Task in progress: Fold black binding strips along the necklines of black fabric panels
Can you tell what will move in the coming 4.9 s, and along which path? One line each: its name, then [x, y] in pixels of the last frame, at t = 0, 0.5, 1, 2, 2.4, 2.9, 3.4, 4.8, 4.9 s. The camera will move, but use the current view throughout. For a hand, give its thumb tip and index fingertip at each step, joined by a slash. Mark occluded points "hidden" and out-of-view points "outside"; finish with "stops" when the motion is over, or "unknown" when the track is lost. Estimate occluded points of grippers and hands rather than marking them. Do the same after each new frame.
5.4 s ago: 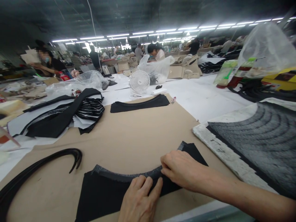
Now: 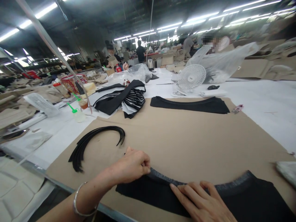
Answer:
black fabric panel with curved neckline: [194, 202] [196, 202] [192, 201] [177, 192] [175, 190] [175, 190] [174, 191] stops
left hand: [146, 170]/[146, 176] [147, 168]/[146, 172] [148, 168]/[147, 172] [134, 159]/[136, 156] [134, 159]/[135, 155] [133, 157]/[132, 152] [130, 170]/[139, 163] [132, 158]/[135, 161] [132, 158]/[134, 161]

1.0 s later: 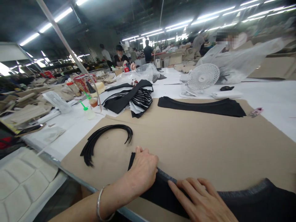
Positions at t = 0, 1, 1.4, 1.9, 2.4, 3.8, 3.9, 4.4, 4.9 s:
black fabric panel with curved neckline: [203, 207] [187, 196] [184, 193] [184, 193] [183, 194] [182, 194] stops
left hand: [155, 168]/[155, 172] [142, 158]/[144, 156] [142, 158]/[143, 154] [141, 157]/[140, 151] [138, 168]/[147, 163] [140, 157]/[143, 161] [140, 157]/[142, 161] [140, 157]/[142, 161] [136, 157]/[142, 162]
right hand: [183, 199]/[169, 184] [164, 185]/[158, 175] unknown

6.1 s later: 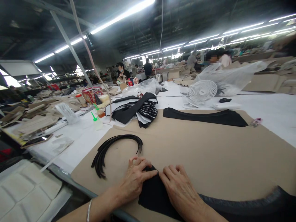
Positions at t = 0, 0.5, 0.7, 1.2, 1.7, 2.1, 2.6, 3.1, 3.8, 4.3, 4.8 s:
black fabric panel with curved neckline: [203, 210] [194, 204] [192, 202] [190, 202] [191, 203] [189, 202] [190, 204] [208, 213] [214, 217] stops
left hand: [144, 174]/[160, 173] [142, 177]/[154, 171] [144, 178]/[154, 170] [141, 179]/[153, 170] [140, 180]/[153, 169] [141, 180]/[151, 174] [142, 180]/[151, 174] [143, 173]/[154, 171] [162, 180]/[173, 185] [165, 179]/[176, 188] [169, 189]/[179, 187]
right hand: [168, 180]/[160, 179] [164, 175]/[153, 172] [164, 177]/[153, 172] [164, 176]/[151, 171] [165, 178]/[151, 168] [164, 180]/[150, 168] [160, 176]/[147, 167] [175, 185]/[170, 177] [183, 191]/[179, 189] [186, 193]/[179, 190] [193, 195]/[184, 197]

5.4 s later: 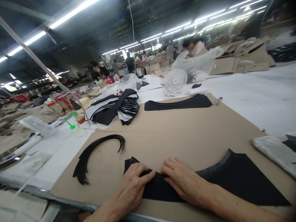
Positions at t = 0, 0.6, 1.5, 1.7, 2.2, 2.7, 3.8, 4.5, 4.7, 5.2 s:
black fabric panel with curved neckline: [184, 187] [183, 187] [186, 192] [187, 192] stops
left hand: [147, 179]/[158, 174] [153, 176]/[161, 171] [162, 181]/[177, 180] [163, 182]/[177, 178] [165, 184]/[178, 181] [175, 188]/[186, 183] [169, 193]/[181, 179] [170, 195]/[181, 185] [159, 187]/[167, 174] [161, 193]/[171, 181]
right hand: [168, 177]/[164, 180] [171, 182]/[169, 179] [185, 182]/[182, 184] [190, 179]/[187, 185] [197, 184]/[196, 191] [197, 187]/[196, 192] [198, 189]/[194, 192] [197, 189]/[193, 192] [197, 189]/[192, 191] [197, 186]/[192, 192]

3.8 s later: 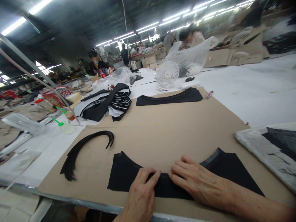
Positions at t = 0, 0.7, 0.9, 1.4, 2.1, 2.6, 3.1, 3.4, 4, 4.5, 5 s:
left hand: [150, 185]/[162, 172] [150, 188]/[161, 178] [141, 181]/[149, 168] [142, 186]/[153, 175] [157, 175]/[162, 180] [160, 176]/[163, 179] [155, 172]/[161, 176] [155, 170]/[162, 172] [156, 176]/[161, 180] [154, 174]/[160, 177] [163, 180]/[170, 175]
right hand: [178, 180]/[175, 184] [177, 181]/[174, 184] [177, 181]/[173, 183] [177, 178]/[172, 183] [176, 185]/[166, 184] [178, 189]/[168, 187] [177, 189]/[169, 187] [177, 189]/[169, 188] [177, 189]/[171, 190] [177, 188]/[170, 188] [180, 184]/[169, 176]

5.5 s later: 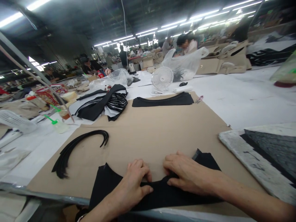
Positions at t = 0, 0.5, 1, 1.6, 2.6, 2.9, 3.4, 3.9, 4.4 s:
black fabric panel with curved neckline: [155, 194] [154, 194] [160, 193] [161, 193] [162, 194] stops
left hand: [148, 186]/[150, 182] [127, 177]/[141, 173] [150, 179]/[159, 182] [153, 189]/[163, 180] [162, 183]/[173, 183] [164, 197]/[174, 184] [171, 191]/[179, 183] [176, 201]/[185, 186] [184, 190]/[194, 185]
right hand: [171, 182]/[170, 178] [169, 189]/[166, 187] [169, 184]/[164, 183] [176, 186]/[170, 190] [180, 186]/[177, 188] [185, 190]/[179, 192] [190, 191]/[184, 187] [198, 193]/[190, 194] [209, 198]/[200, 188]

